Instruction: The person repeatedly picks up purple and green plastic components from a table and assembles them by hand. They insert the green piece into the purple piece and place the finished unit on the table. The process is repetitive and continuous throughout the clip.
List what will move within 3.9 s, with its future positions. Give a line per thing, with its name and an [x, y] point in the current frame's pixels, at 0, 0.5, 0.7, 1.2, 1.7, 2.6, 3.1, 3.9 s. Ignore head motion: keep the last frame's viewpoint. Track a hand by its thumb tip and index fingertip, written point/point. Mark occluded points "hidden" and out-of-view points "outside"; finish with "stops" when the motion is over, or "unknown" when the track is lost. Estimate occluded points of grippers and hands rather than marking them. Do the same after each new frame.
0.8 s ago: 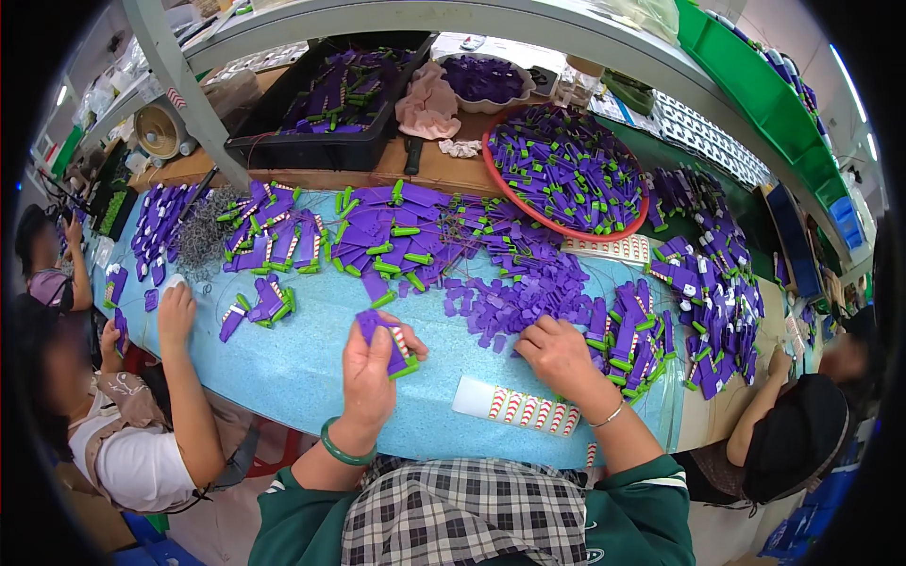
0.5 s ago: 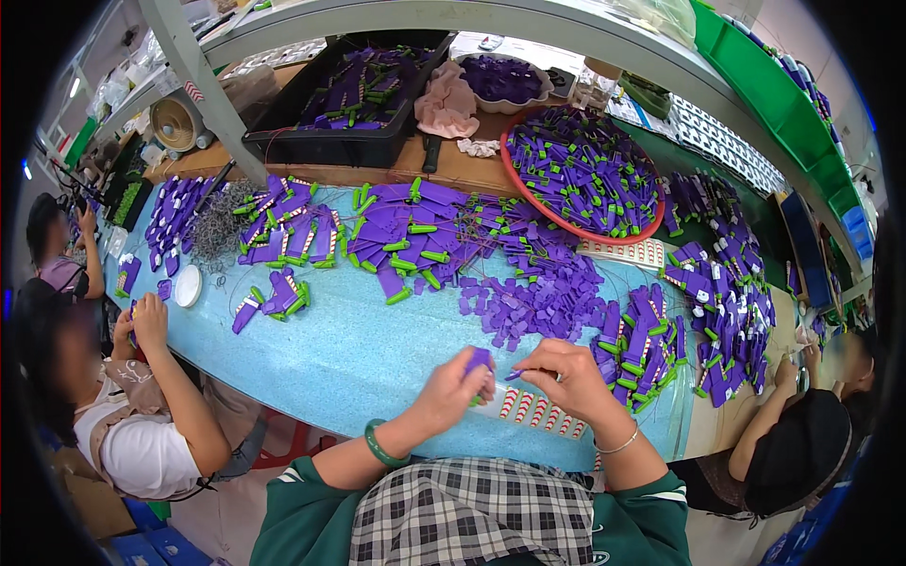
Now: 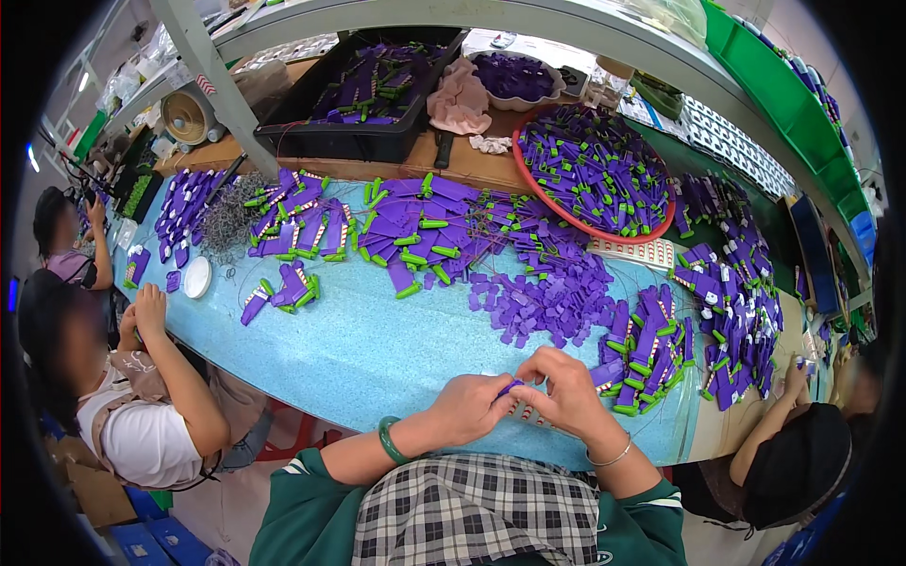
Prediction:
purple toy knife body with green end: [507, 389] [549, 389] [648, 312] [647, 344] stops
purple toy knife body with green end: [402, 279] [402, 279] [402, 276] [403, 270] [484, 378] [488, 361] [490, 360] [497, 375]
red and white patterned sticker: [515, 402] [515, 402] [515, 402] [515, 402] [513, 392] [509, 373] [511, 371] [517, 378]
left hand: [513, 398]/[508, 392] [504, 365]/[501, 354] [419, 257]/[408, 248] [405, 299]/[405, 282] [489, 395]/[496, 387] [490, 376]/[503, 351] [492, 384]/[507, 353] [502, 393]/[517, 379]
right hand: [516, 387]/[527, 380] [568, 358]/[572, 356] [644, 320]/[653, 304] [516, 405]/[518, 390] [511, 402]/[512, 395] [504, 381]/[512, 377] [503, 379]/[512, 376] [503, 387]/[518, 366]

